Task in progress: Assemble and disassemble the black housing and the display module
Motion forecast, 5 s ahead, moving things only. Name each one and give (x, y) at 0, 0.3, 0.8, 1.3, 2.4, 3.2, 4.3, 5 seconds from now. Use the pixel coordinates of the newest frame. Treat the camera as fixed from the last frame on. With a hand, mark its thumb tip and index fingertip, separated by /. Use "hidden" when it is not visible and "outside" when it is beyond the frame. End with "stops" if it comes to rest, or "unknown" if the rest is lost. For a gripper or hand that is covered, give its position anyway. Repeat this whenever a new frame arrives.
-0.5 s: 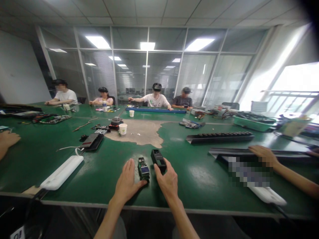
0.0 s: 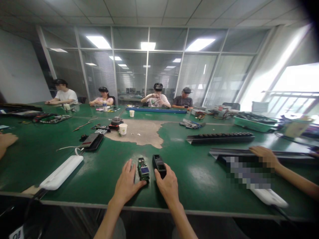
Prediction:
black plastic housing: (159, 166) (159, 166) (159, 166) (148, 160) (143, 166) (144, 163) (160, 165) (160, 166)
left hand: (146, 182)/(136, 166) (145, 181)/(136, 165) (145, 180)/(137, 166) (143, 180)/(137, 166) (136, 178)/(133, 160) (140, 180)/(135, 163) (145, 179)/(134, 162) (145, 181)/(134, 163)
right hand: (158, 170)/(163, 164) (156, 171)/(167, 162) (157, 172)/(163, 165) (147, 166)/(151, 159) (140, 172)/(152, 161) (142, 169)/(146, 162) (158, 170)/(164, 165) (158, 171)/(166, 165)

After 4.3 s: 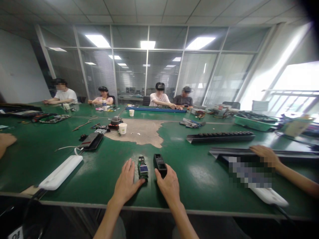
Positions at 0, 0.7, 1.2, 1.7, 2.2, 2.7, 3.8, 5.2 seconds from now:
black plastic housing: (160, 165) (159, 165) (147, 160) (143, 164) (142, 166) (144, 163) (160, 166) (146, 160)
left hand: (144, 179)/(134, 162) (145, 181)/(134, 163) (143, 180)/(135, 162) (139, 179)/(131, 159) (135, 176)/(131, 158) (138, 177)/(131, 159) (146, 179)/(139, 166) (144, 180)/(142, 171)
right hand: (158, 169)/(164, 164) (157, 171)/(166, 165) (147, 164)/(151, 158) (141, 168)/(147, 161) (139, 172)/(151, 161) (141, 168)/(147, 161) (157, 170)/(170, 162) (144, 163)/(150, 158)

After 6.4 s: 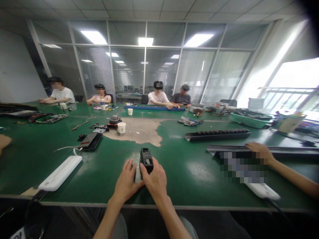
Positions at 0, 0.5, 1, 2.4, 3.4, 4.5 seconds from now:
black plastic housing: (147, 159) (160, 164) (159, 164) (145, 162) (145, 165) (161, 165)
right hand: (144, 165)/(150, 157) (158, 167)/(163, 163) (156, 169)/(169, 160) (143, 167)/(148, 161) (143, 172)/(149, 165) (161, 169)/(166, 163)

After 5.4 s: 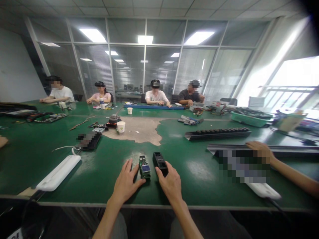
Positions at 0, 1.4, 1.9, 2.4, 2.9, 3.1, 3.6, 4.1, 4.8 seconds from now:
black plastic housing: (160, 163) (145, 166) (144, 166) (156, 158) (159, 163) (160, 164) (160, 164) (153, 158) (145, 165)
left hand: (145, 180)/(139, 165) (140, 179)/(139, 163) (140, 179)/(139, 164) (145, 181)/(139, 164) (146, 181)/(137, 163) (146, 181)/(138, 163) (145, 179)/(139, 163) (145, 180)/(138, 164) (141, 178)/(134, 159)
right hand: (159, 167)/(165, 161) (142, 172)/(148, 163) (143, 172)/(147, 164) (155, 163)/(160, 155) (158, 168)/(165, 160) (156, 169)/(169, 159) (157, 169)/(166, 162) (153, 164)/(157, 157) (144, 171)/(150, 163)

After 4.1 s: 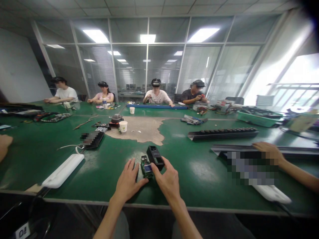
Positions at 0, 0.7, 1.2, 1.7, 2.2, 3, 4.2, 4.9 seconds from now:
black plastic housing: (155, 157) (147, 165) (145, 167) (152, 156) (160, 165) (160, 167) (146, 166) (145, 168)
left hand: (147, 179)/(139, 163) (143, 178)/(136, 158) (138, 178)/(137, 160) (147, 183)/(138, 161) unknown
right hand: (155, 163)/(159, 156) (146, 170)/(151, 162) (144, 174)/(149, 166) (151, 163)/(156, 155) (159, 170)/(165, 163) (159, 172)/(167, 164) (145, 172)/(150, 164) (145, 176)/(150, 167)

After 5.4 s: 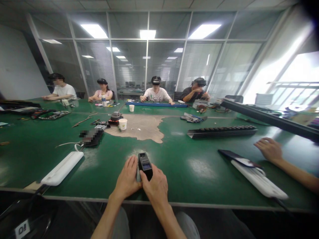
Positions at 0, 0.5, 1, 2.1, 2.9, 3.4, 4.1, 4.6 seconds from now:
black plastic housing: (145, 165) (158, 158) (159, 163) (146, 159) (145, 165) (146, 165) (159, 159) (159, 163)
left hand: (140, 178)/(139, 157) (148, 182)/(140, 160) (148, 182)/(140, 160) (145, 180)/(139, 161) (141, 177)/(137, 156) (141, 177)/(137, 157) (148, 181)/(138, 159) (148, 180)/(139, 159)
right hand: (145, 171)/(149, 164) (158, 164)/(163, 158) (159, 168)/(163, 162) (147, 165)/(152, 158) (146, 172)/(151, 163) (146, 172)/(150, 165) (160, 165)/(164, 159) (159, 169)/(166, 161)

